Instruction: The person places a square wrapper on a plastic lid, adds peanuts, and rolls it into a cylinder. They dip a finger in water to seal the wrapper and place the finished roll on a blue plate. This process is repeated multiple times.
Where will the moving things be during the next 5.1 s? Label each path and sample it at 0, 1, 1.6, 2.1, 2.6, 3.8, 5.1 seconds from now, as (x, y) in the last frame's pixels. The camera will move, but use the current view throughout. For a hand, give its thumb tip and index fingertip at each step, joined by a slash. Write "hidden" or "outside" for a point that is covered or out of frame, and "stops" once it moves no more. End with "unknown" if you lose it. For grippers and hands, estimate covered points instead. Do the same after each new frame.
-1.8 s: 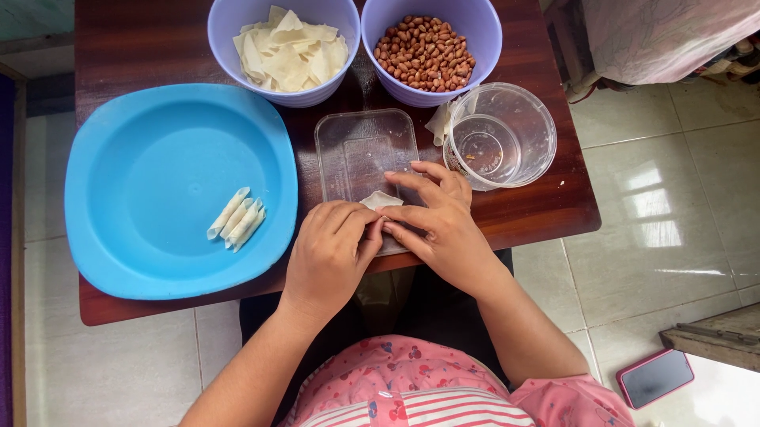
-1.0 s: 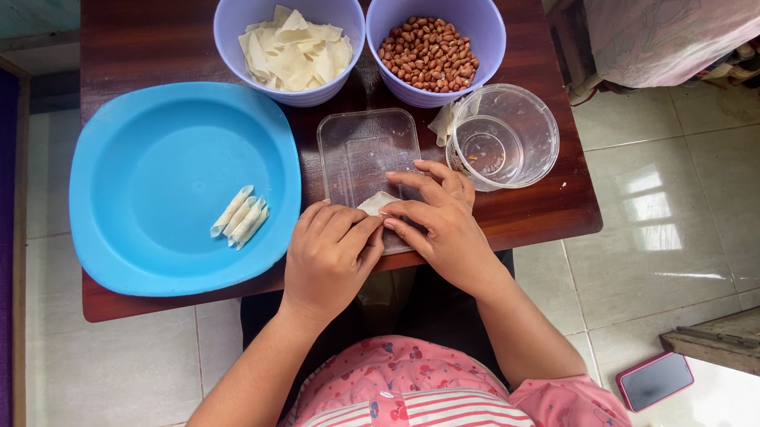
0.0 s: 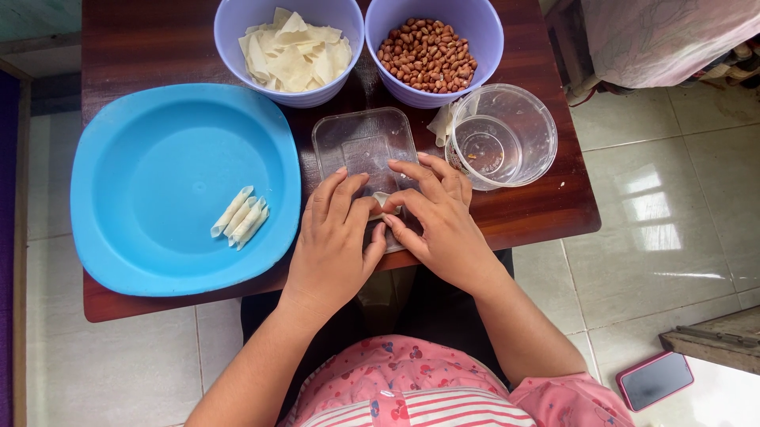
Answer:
left hand: (379, 225)/(372, 210) (375, 219)/(367, 209) (370, 215)/(366, 209) (368, 214)/(364, 210) (371, 212)/(365, 206) stops
right hand: (386, 220)/(389, 212) (381, 207)/(381, 203) (379, 211)/(381, 206) (381, 211)/(382, 206) (381, 214)/(379, 205) (451, 182)/(483, 162) (405, 202)/(375, 194)

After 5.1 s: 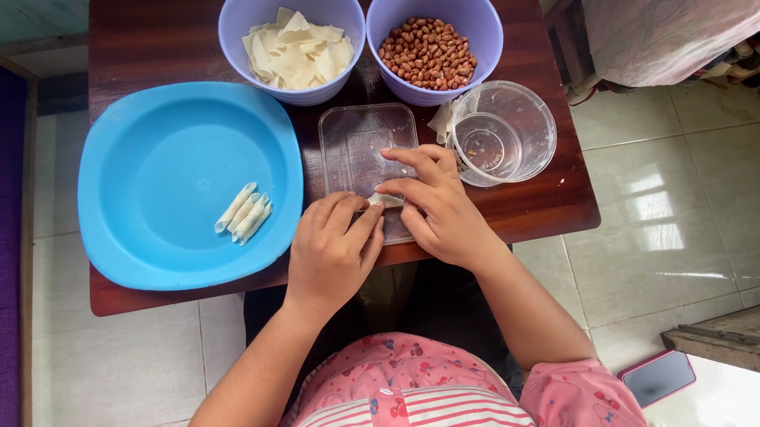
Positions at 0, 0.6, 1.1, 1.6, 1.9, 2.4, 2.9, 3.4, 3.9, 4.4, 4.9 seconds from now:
right hand: (408, 200)/(379, 192) (407, 206)/(380, 198) (408, 203)/(378, 187) (484, 173)/(472, 143) (496, 153)/(478, 160) (501, 167)/(478, 152) (398, 215)/(376, 197) (402, 212)/(382, 201) (399, 210)/(384, 193) (445, 188)/(419, 164) (505, 162)/(483, 159)

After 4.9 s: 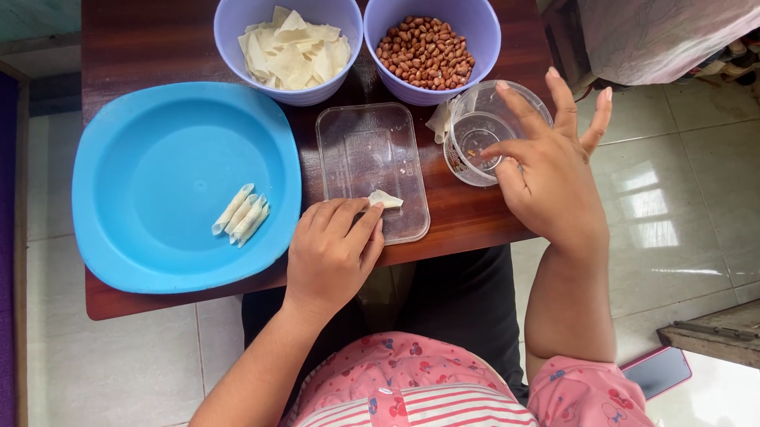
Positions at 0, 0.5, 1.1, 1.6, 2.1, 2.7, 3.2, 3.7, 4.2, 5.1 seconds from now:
right hand: (504, 161)/(482, 159) (501, 163)/(468, 142) (401, 217)/(376, 198) (407, 214)/(387, 193) (383, 208)/(381, 200) (385, 210)/(387, 203) (388, 211)/(390, 207) (387, 219)/(389, 211) (388, 209)/(388, 205) (390, 207)/(388, 201)

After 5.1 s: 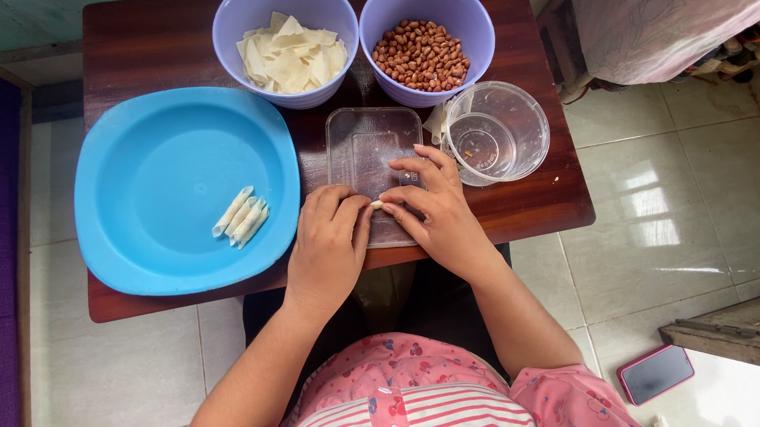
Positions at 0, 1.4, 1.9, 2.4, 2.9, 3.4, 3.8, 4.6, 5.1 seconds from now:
white pastry wrapper: (376, 205) (374, 209) (381, 210) (379, 212) (378, 211) (356, 221) (213, 218) (217, 209) (219, 207)
left hand: (370, 207)/(368, 205) (377, 215)/(372, 203) (380, 216)/(377, 204) (381, 216)/(376, 206) (378, 214)/(375, 205) (352, 224)/(353, 216) (218, 224)/(209, 212) (202, 216)/(205, 209) (208, 216)/(204, 213)
right hand: (383, 206)/(381, 200) (383, 211)/(382, 205) (388, 210)/(381, 208) (384, 214)/(380, 207) (379, 215)/(377, 208) (359, 224)/(354, 216) (221, 217)/(230, 209) (227, 199)/(225, 198) (231, 194)/(224, 196)

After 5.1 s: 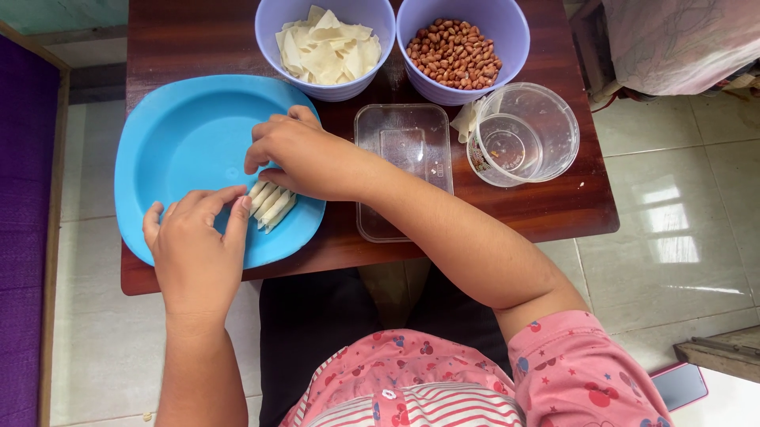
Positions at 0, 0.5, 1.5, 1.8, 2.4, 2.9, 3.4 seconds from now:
white pastry wrapper: hidden hidden (391, 138) (413, 182) (422, 183) (424, 191) (411, 178)
left hand: (246, 198)/(242, 194) (290, 76)/(278, 70) (391, 160)/(386, 111) (394, 182)/(404, 140) (398, 195)/(390, 157) (399, 205)/(425, 192) (409, 206)/(426, 191)
right hand: (268, 178)/(262, 179) (338, 10)/outside (404, 141)/(398, 130) (430, 176)/(419, 160) (434, 183)/(432, 159) (452, 175)/(427, 172) (421, 192)/(411, 180)

